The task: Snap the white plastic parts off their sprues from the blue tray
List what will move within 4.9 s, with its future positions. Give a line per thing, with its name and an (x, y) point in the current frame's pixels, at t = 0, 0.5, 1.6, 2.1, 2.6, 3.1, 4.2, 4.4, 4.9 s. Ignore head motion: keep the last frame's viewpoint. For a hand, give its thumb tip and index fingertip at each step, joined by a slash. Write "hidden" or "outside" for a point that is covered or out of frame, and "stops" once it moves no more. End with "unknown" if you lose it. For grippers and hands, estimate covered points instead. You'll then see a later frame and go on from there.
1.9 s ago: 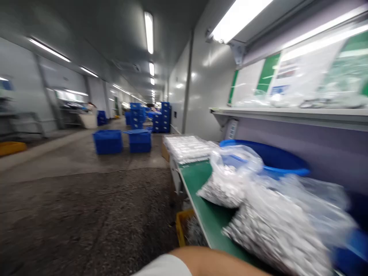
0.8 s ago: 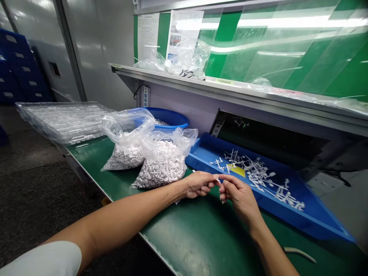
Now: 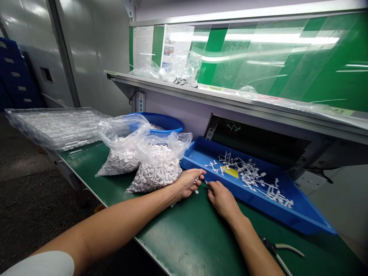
handful of white plastic parts: (197, 180) (204, 183) (203, 185) (200, 182) (200, 182) (200, 182) hidden hidden hidden
small white plastic part: hidden hidden (217, 190) (214, 182) (213, 184) (213, 182) (212, 178) (211, 177) hidden
left hand: (204, 170)/(205, 173) (209, 176)/(210, 179) (216, 187)/(214, 191) (214, 181)/(212, 183) (212, 189)/(216, 183) (215, 184)/(216, 184) (212, 174)/(212, 180) (211, 171)/(211, 177) (157, 104)/(160, 108)
right hand: (210, 190)/(207, 189) (223, 187)/(227, 197) (221, 184)/(220, 176) (218, 182)/(213, 187) (214, 183)/(211, 189) (215, 182)/(214, 181) (216, 180)/(213, 178) (216, 184)/(214, 181) unknown

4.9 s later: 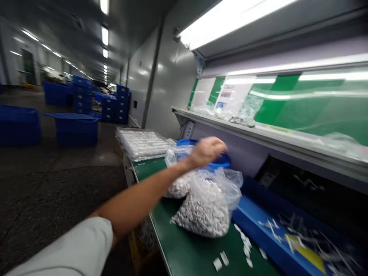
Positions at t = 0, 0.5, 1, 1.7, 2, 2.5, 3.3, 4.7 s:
small white plastic part: hidden hidden hidden outside outside outside (251, 230) hidden
left hand: (227, 149)/(227, 151) (205, 152)/(203, 154) outside outside outside outside (258, 222)/(255, 224) (284, 274)/(290, 274)

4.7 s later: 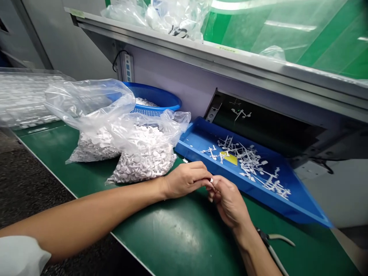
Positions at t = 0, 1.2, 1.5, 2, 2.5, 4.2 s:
small white plastic part: (212, 180) (211, 180) (212, 181) (188, 167) hidden hidden
left hand: (210, 184)/(215, 181) (214, 178)/(209, 180) (212, 178)/(208, 184) (194, 153)/(191, 160) (203, 167)/(204, 167) (199, 156)/(204, 161)
right hand: (212, 179)/(209, 186) (214, 180)/(211, 174) (214, 181)/(210, 176) (204, 173)/(201, 172) (208, 175)/(208, 178) (214, 182)/(213, 178)

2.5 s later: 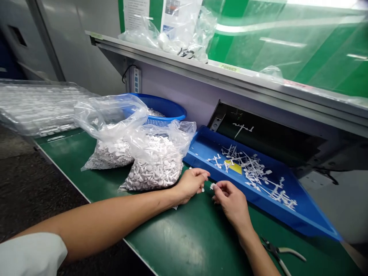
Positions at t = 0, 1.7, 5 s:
left hand: (211, 176)/(211, 175) (207, 165)/(212, 169) (220, 185)/(214, 187)
right hand: (215, 184)/(215, 186) (221, 190)/(219, 186) (217, 187)/(217, 189)

